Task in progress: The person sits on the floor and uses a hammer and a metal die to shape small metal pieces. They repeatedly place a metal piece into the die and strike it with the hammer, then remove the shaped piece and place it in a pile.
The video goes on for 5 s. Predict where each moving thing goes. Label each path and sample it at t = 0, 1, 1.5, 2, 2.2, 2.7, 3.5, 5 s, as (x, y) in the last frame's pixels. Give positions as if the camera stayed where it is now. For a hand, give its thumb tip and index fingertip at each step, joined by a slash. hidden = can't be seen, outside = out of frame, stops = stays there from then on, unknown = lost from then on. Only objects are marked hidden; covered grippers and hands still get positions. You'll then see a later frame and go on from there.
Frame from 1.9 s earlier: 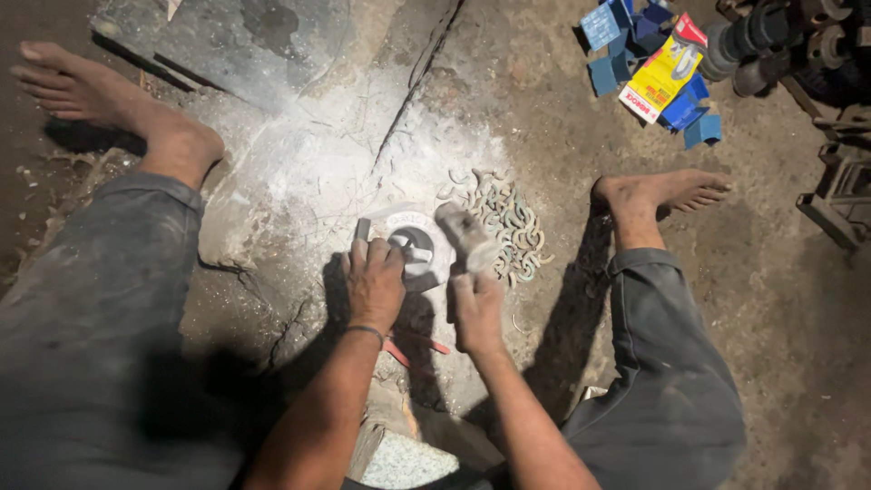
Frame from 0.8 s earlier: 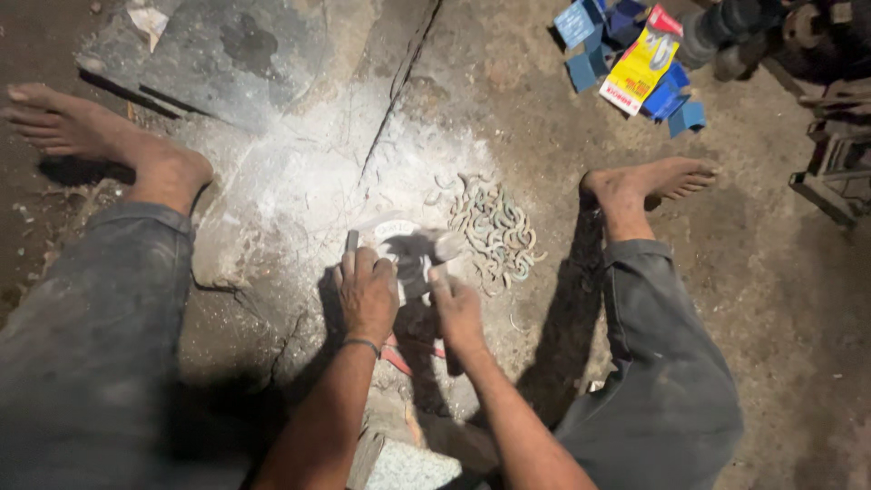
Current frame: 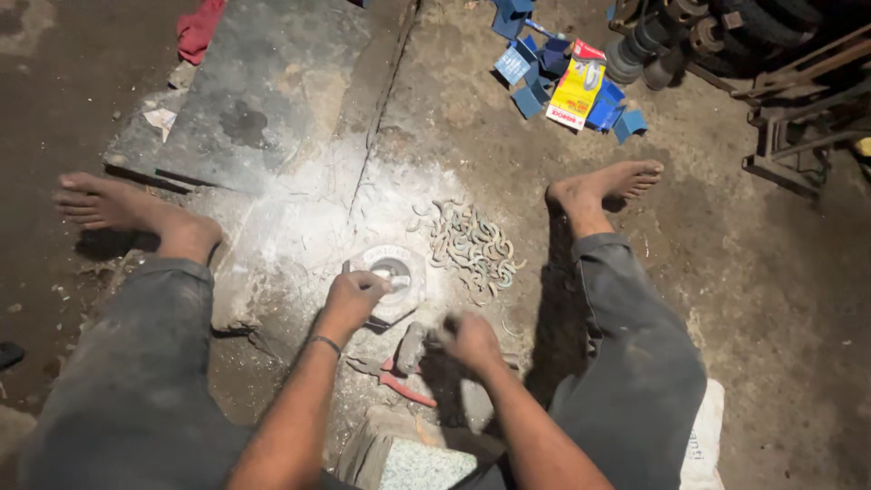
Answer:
metal hammer: (425, 351) (425, 351) (425, 351) hidden hidden hidden (423, 336) (410, 283)
small curved metal piece: (391, 283) (334, 213) (367, 241) (397, 268) (401, 268) (392, 271) (384, 283) hidden
left hand: (390, 285)/(386, 290) (341, 221)/(331, 210) (373, 263)/(387, 252) (393, 270)/(397, 271) (394, 276)/(400, 275) (384, 276)/(385, 271) (382, 285)/(375, 290) (378, 302)/(376, 293)
right hand: (437, 329)/(442, 322) (404, 299)/(409, 292) (401, 285)/(408, 284) (404, 273)/(405, 264) (404, 270)/(406, 268) (395, 324)/(402, 324) (425, 346)/(440, 345) (408, 299)/(415, 315)

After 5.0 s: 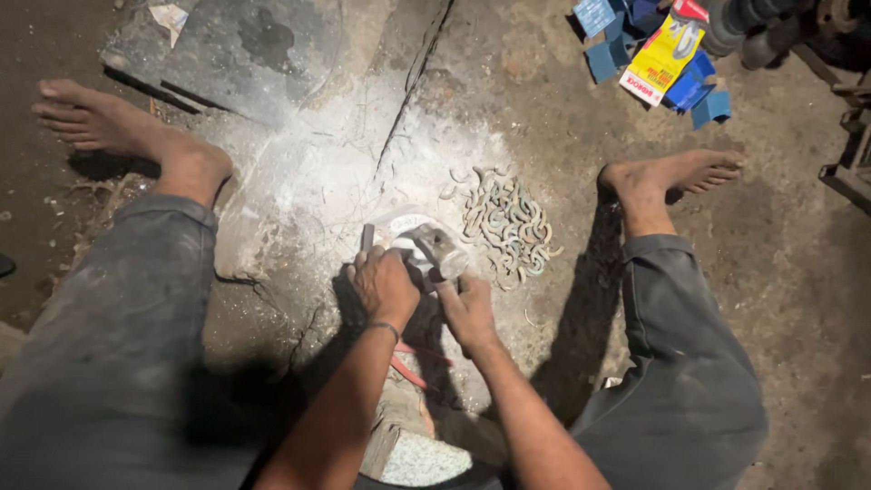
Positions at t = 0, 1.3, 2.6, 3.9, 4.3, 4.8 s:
metal hammer: (444, 264) (443, 274) (471, 348) stops
hexagonal metal die: (412, 249) (412, 249) (412, 249) (418, 228) (418, 243) (418, 243)
small curved metal piece: hidden hidden hidden hidden (406, 262) (379, 186)
left hand: (402, 275)/(401, 265) (410, 264)/(403, 266) (317, 243)/(320, 238) (382, 306)/(377, 305) (385, 265)/(387, 257) (386, 193)/(376, 179)
right hand: (438, 279)/(443, 296) (437, 273)/(438, 287) (386, 301)/(405, 270) (412, 275)/(425, 248) (410, 272)/(408, 245) (440, 275)/(448, 273)

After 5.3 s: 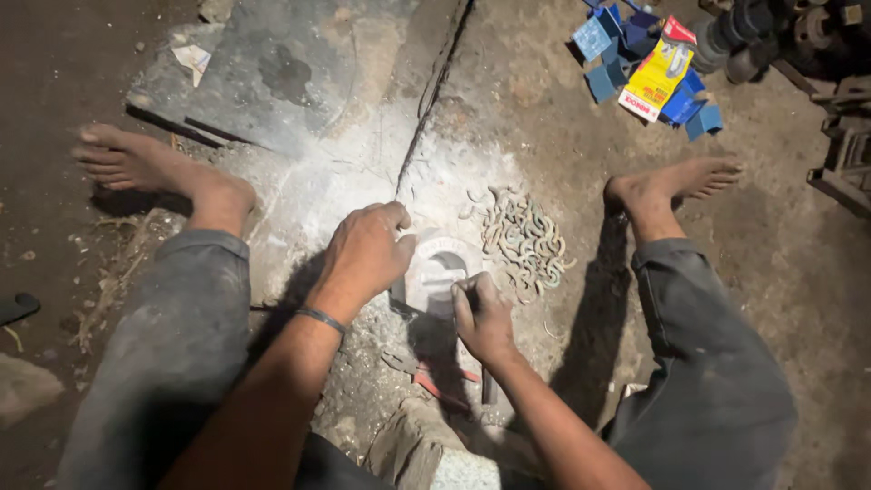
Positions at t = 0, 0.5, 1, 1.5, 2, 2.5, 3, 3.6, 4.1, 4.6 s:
metal hammer: (486, 373) (486, 373) (486, 373) (486, 373) (486, 373) (486, 373) (486, 373) (486, 373) (491, 329) (495, 324)
small curved metal piece: hidden hidden hidden (444, 266) hidden hidden hidden (449, 267) (447, 262) (399, 264)
left hand: (409, 236)/(401, 224) (408, 244)/(401, 231) (412, 253)/(416, 246) (440, 262)/(439, 264) (425, 244)/(421, 247) (395, 267)/(391, 257) (404, 267)/(401, 256) (445, 259)/(452, 253) (442, 258)/(449, 253) (386, 259)/(393, 258)
right hand: (450, 292)/(461, 292) (446, 289)/(458, 289) (446, 280)/(457, 283) (449, 276)/(453, 271) (450, 282)/(457, 276) (459, 281)/(467, 277) (451, 296)/(460, 295) (456, 292)/(461, 287) (481, 348)/(503, 340) (483, 326)/(493, 332)

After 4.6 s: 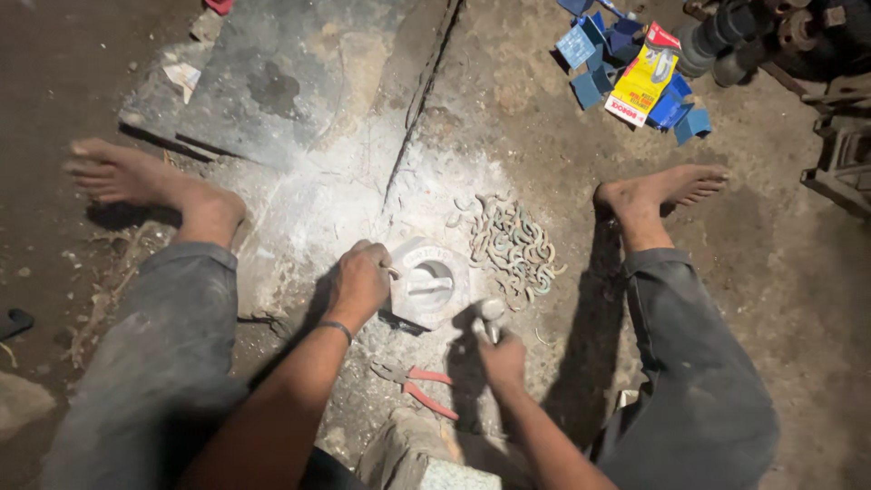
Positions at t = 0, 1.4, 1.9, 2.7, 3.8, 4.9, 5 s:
metal hammer: (491, 328) (424, 284) (416, 291) (480, 332) stops
small curved metal piece: (393, 271) hidden hidden (421, 278) hidden hidden hidden
left hand: (381, 266)/(388, 265) (386, 272)/(386, 259) (388, 269)/(388, 272) (411, 287)/(415, 285) (408, 242)/(410, 240) (417, 255)/(424, 254) (418, 255)/(424, 255)
right hand: (480, 330)/(491, 336) (417, 294)/(424, 297) (413, 313)/(424, 304) (452, 338)/(455, 330) (437, 301)/(446, 301) (438, 303)/(446, 306) (435, 316)/(445, 315)

